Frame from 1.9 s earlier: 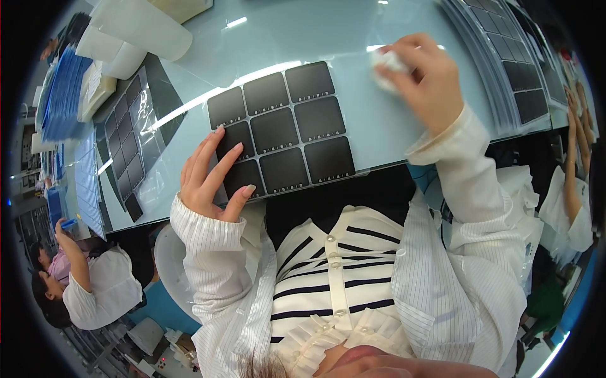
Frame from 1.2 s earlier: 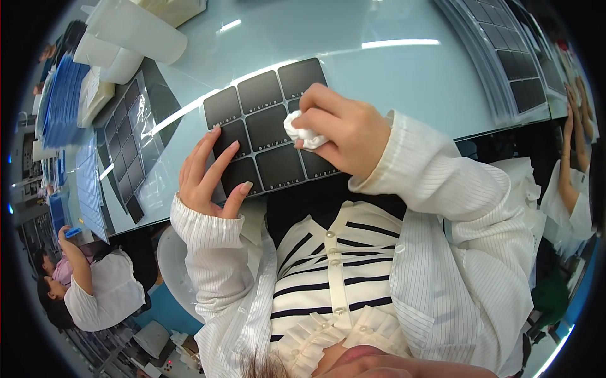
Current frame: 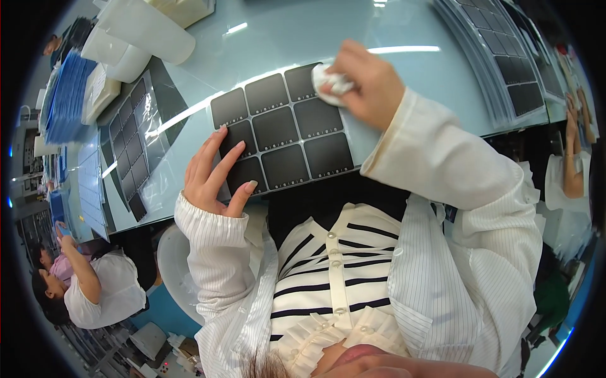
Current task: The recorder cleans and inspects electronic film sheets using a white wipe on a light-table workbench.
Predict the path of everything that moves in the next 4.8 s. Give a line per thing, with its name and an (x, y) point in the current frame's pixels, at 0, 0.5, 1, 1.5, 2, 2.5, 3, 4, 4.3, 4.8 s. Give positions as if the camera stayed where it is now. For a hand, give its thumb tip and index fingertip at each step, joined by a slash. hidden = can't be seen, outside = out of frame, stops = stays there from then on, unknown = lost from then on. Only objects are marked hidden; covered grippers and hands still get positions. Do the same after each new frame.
crumpled white wipe: (329, 84) (318, 94) (317, 114) (212, 123) (220, 123) (238, 95) (224, 134) (286, 66) (346, 28) (287, 68)
right hand: (320, 96)/(329, 85) (320, 112)/(322, 100) (327, 113)/(326, 101) (230, 114)/(214, 114) (240, 111)/(224, 116) (250, 91)/(234, 96) (240, 115)/(224, 122) (300, 74)/(290, 69) (349, 31)/(340, 23) (278, 82)/(281, 69)

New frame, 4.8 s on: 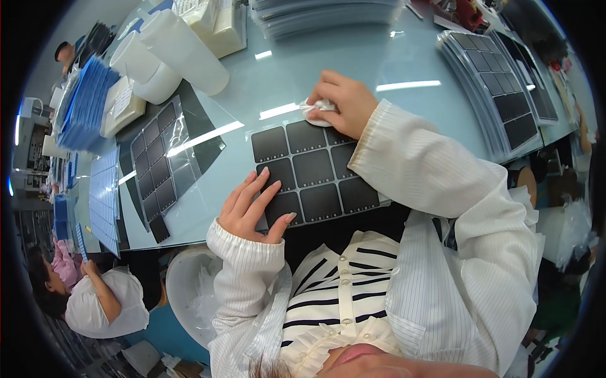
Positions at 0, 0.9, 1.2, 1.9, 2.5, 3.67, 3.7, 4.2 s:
crumpled white wipe: (318, 112) (303, 134) (329, 136) (281, 142) (353, 51) stops
clear film sheet with dark panels: (313, 169) (314, 180) (314, 179) (315, 177) (311, 168) (309, 175) (313, 174) (448, 113)
left hand: (285, 217)/(275, 186) (289, 221)/(276, 188) (289, 220)/(275, 188) (289, 217)/(278, 186) (286, 214)/(277, 184) (257, 210)/(253, 180) (258, 209)/(254, 179) (277, 201)/(277, 182)
right hand: (309, 124)/(312, 113) (316, 138)/(310, 132) (334, 141)/(329, 134) (292, 147)/(286, 140) (355, 63)/(355, 43) (349, 228)/(344, 222) (361, 224)/(355, 220) (514, 153)/(510, 162)

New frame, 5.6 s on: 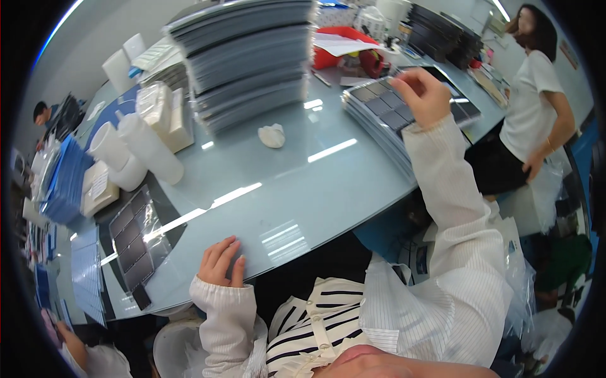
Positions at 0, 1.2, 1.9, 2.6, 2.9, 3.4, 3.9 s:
clear film sheet with dark panels: hidden (227, 91) (270, 250) (272, 252) (281, 247) (298, 238) (272, 247)
left hand: (239, 260)/(236, 246) (234, 260)/(226, 242) (219, 280)/(219, 257) (224, 272)/(192, 248) (237, 274)/(196, 246) (257, 285)/(208, 244) (228, 285)/(189, 253)
right hand: (392, 79)/(399, 77) (317, 26)/(306, 20) (325, 189)/(318, 167) (332, 228)/(336, 231) (338, 218)/(342, 222) (349, 204)/(354, 207) (331, 216)/(336, 218)

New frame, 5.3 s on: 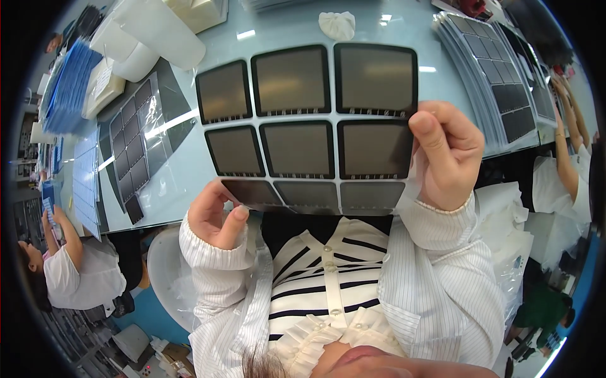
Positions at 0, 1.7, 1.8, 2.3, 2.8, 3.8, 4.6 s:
clear film sheet with dark panels: (297, 156) (348, 138) (355, 137) (354, 138) (359, 131) (312, 146) (264, 150)
left hand: (242, 211)/(233, 183) outside/(101, 314) unknown
right hand: (412, 119)/(402, 119) (452, 108)/(444, 85) (456, 107)/(450, 84) (461, 110)/(450, 86) (462, 98)/(453, 75) (458, 66)/(438, 35) (425, 51)/(394, 17)

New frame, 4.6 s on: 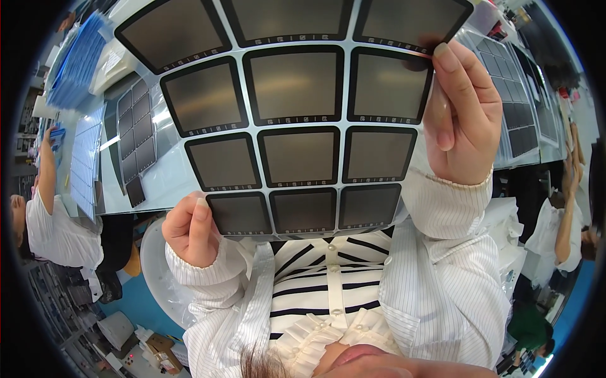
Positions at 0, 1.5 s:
clear film sheet with dark panels: (298, 137) (365, 95)
left hand: (199, 204)/(212, 212) (244, 213)/(254, 204)
right hand: (456, 65)/(432, 31) (515, 40)/(499, 9)

